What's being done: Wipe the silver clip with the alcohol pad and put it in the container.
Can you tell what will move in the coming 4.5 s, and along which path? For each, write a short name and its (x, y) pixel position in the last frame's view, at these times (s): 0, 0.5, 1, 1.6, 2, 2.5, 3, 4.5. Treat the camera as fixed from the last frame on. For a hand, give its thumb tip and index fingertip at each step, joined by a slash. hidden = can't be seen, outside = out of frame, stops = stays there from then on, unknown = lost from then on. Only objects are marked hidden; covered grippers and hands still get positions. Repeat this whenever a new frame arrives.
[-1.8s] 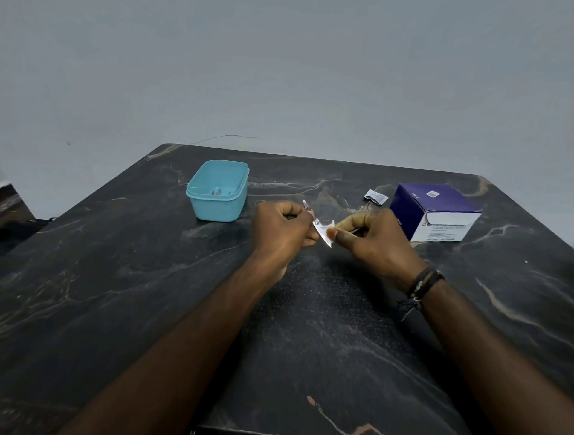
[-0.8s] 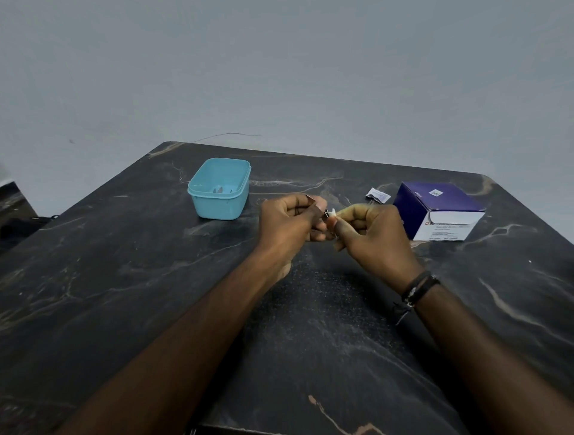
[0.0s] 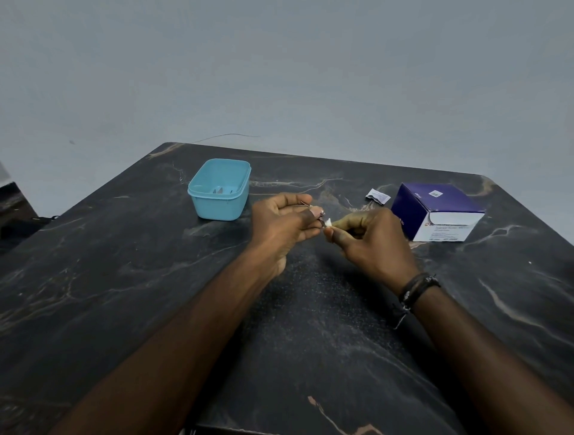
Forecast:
silver metal clip: (320, 217) (320, 218) (317, 220) (325, 227) (322, 224) (323, 227) (318, 224) (335, 231)
white alcohol pad: (328, 223) (328, 227) (328, 224) (330, 224) (331, 230) (330, 229) (334, 226) (340, 221)
left hand: (318, 212)/(310, 203) (316, 211)/(308, 201) (311, 211)/(302, 204) (326, 220)/(316, 214) (318, 219)/(316, 208) (321, 219)/(321, 207) (313, 213)/(312, 202) (332, 215)/(333, 208)

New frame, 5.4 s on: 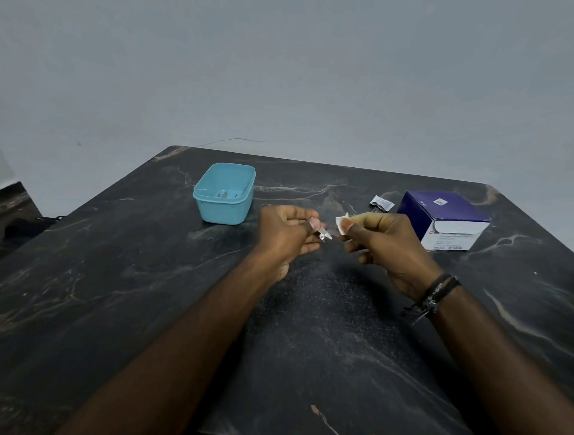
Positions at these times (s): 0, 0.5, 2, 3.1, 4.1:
silver metal clip: (322, 231) (330, 228) (316, 216) (325, 220) (328, 227)
white alcohol pad: (342, 224) (338, 234) (326, 224) (334, 231) (335, 237)
left hand: (317, 221)/(317, 218) (328, 231)/(331, 219) (316, 215)/(314, 212) (327, 227)/(327, 223) (326, 228)/(332, 225)
right hand: (343, 222)/(339, 230) (338, 231)/(336, 239) (329, 225)/(324, 224) (331, 233)/(331, 235) (331, 240)/(331, 240)

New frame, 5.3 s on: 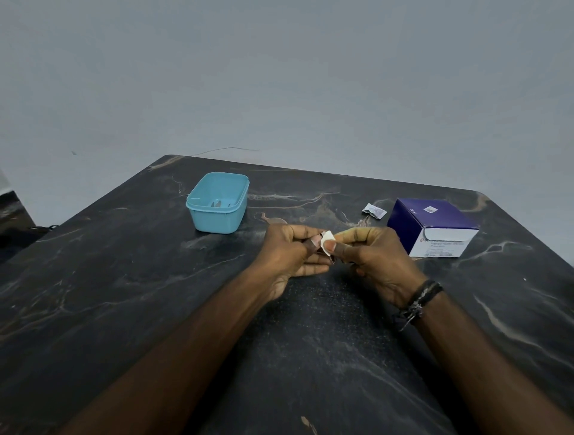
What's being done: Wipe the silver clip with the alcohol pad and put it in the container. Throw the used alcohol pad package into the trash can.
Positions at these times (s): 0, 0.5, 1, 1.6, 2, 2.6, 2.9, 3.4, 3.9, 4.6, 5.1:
silver metal clip: (323, 242) (275, 180) hidden hidden hidden hidden hidden (212, 212) stops
white alcohol pad: (327, 241) (323, 247) (322, 247) (320, 247) (320, 247) (321, 247) (333, 236) (339, 236) (339, 235) (348, 219) (345, 227)
torn alcohol pad package: (374, 212) (374, 212) (374, 212) (374, 212) (374, 212) (374, 212) (374, 212) (374, 212) (371, 202) (329, 231) (341, 224)
teal plastic container: (218, 204) (218, 204) (218, 204) (218, 204) (227, 201) (223, 215) (219, 211) stops
left hand: (319, 240)/(327, 238) (266, 172)/(271, 173) (230, 198)/(215, 188) (224, 190)/(210, 175) (227, 182)/(223, 181) (228, 205)/(229, 209) (286, 173)/(287, 166) (373, 201)/(364, 202) (370, 196)/(367, 197) (331, 220)/(319, 207) (337, 223)/(331, 209)
right hand: (325, 245)/(329, 245) (323, 248)/(325, 250) (321, 246)/(323, 251) (320, 248)/(323, 251) (320, 247)/(323, 249) (320, 246)/(323, 249) (332, 233)/(334, 242) (340, 235)/(338, 236) (341, 233)/(339, 234) (350, 221)/(349, 217) (346, 227)/(348, 225)

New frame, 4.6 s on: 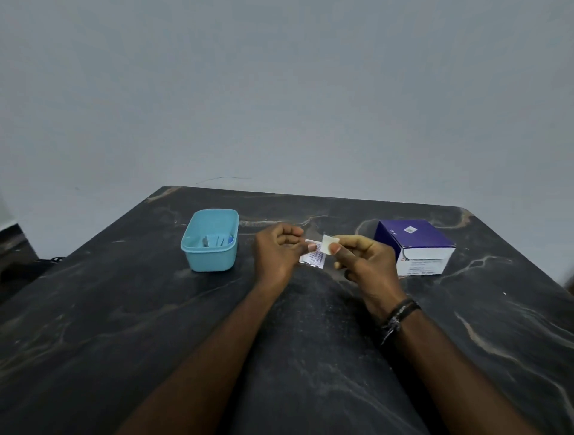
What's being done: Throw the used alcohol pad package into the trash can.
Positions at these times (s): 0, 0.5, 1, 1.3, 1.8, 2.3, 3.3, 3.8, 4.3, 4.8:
torn alcohol pad package: (313, 256) (323, 249) (324, 252) (323, 254) (322, 261) (325, 257) (319, 253) (324, 253) (334, 252) outside
left hand: (315, 245)/(302, 233) (320, 248)/(313, 235) (327, 259)/(320, 241) (322, 260)/(318, 243) (316, 265)/(316, 254) (323, 243)/(324, 258) (318, 259)/(317, 258) (313, 256)/(311, 253) (324, 254)/(321, 251) outside
right hand: (331, 246)/(331, 242) (328, 251)/(331, 249) (327, 251)/(337, 243) (325, 252)/(330, 254) (330, 263)/(328, 255) (338, 262)/(332, 254) (332, 250)/(328, 245) (335, 253)/(331, 256) (343, 249)/(344, 256) outside

